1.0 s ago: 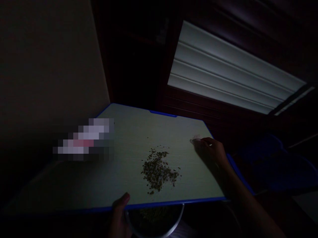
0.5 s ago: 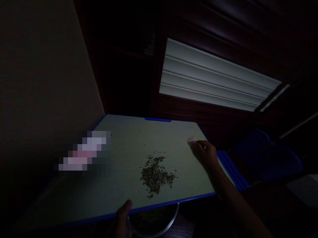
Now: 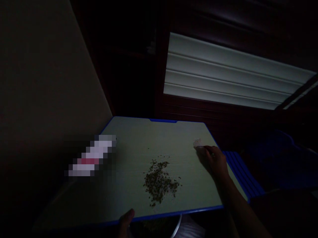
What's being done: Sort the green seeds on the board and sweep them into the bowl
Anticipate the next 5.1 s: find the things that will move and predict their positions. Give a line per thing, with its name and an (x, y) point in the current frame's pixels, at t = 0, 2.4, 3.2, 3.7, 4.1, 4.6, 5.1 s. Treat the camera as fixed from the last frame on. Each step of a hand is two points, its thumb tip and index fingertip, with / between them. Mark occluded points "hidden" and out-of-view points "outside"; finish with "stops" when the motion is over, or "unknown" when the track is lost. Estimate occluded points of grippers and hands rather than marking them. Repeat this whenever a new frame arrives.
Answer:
clear plastic spoon with red handle: (200, 147) (185, 181) (183, 186) (182, 191) (182, 194) (181, 194) (180, 197)
right hand: (203, 152)/(204, 146) (193, 183)/(190, 183) (189, 187)/(187, 189) (190, 189)/(187, 191) (189, 193)/(185, 196) (187, 194)/(184, 196) (188, 197)/(185, 200)

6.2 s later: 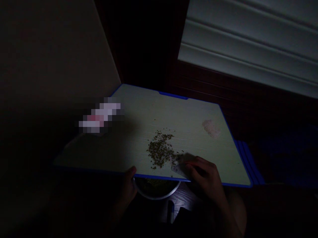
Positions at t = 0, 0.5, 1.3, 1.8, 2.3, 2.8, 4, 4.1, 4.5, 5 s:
clear plastic spoon with red handle: (180, 165) (182, 164) (179, 169) (179, 167) (189, 150) (183, 150) (185, 159) (184, 160) (186, 164) (179, 170)
right hand: (188, 167)/(185, 167) (190, 166)/(187, 167) (186, 170)/(183, 170) (187, 168)/(184, 170) (201, 151)/(198, 150) (190, 151)/(187, 151) (193, 160)/(190, 162) (192, 162)/(189, 163) (195, 165)/(192, 167) (188, 170)/(185, 171)

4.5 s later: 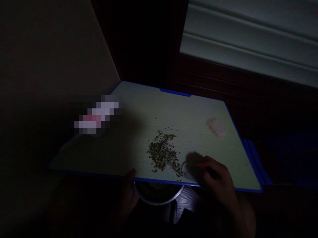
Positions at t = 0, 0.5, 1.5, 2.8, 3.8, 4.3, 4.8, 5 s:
clear plastic spoon with red handle: (190, 167) (182, 173) (185, 172) (186, 171) (181, 174) stops
right hand: (199, 169)/(196, 171) (191, 174)/(188, 175) (194, 172)/(191, 174) (193, 172)/(191, 174) (191, 174)/(188, 175) (192, 171)/(189, 172) (192, 172)/(189, 174) (191, 173)/(187, 174)

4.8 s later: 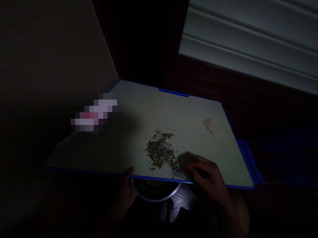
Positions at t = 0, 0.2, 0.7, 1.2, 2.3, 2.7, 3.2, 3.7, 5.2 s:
clear plastic spoon with red handle: (181, 170) (180, 171) (179, 170) (178, 170) (186, 168) (187, 168) (185, 170) (185, 171) (190, 165)
right hand: (188, 170)/(186, 171) (188, 171)/(184, 172) (188, 171)/(184, 172) (189, 170)/(186, 172) (195, 170)/(192, 172) (195, 170)/(194, 173) (195, 171)/(191, 173) (193, 172)/(190, 174) (198, 168)/(197, 170)

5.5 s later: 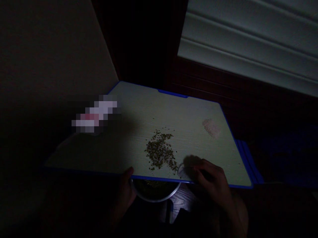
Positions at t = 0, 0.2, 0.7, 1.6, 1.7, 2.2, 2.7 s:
clear plastic spoon with red handle: (186, 169) (185, 169) (179, 174) (180, 172) (179, 172) (174, 174) (173, 171)
right hand: (193, 171)/(192, 172) (195, 171)/(193, 172) (190, 176)/(188, 179) (189, 173)/(187, 174) (189, 174)/(187, 175) (183, 176)/(180, 177) (184, 174)/(181, 173)

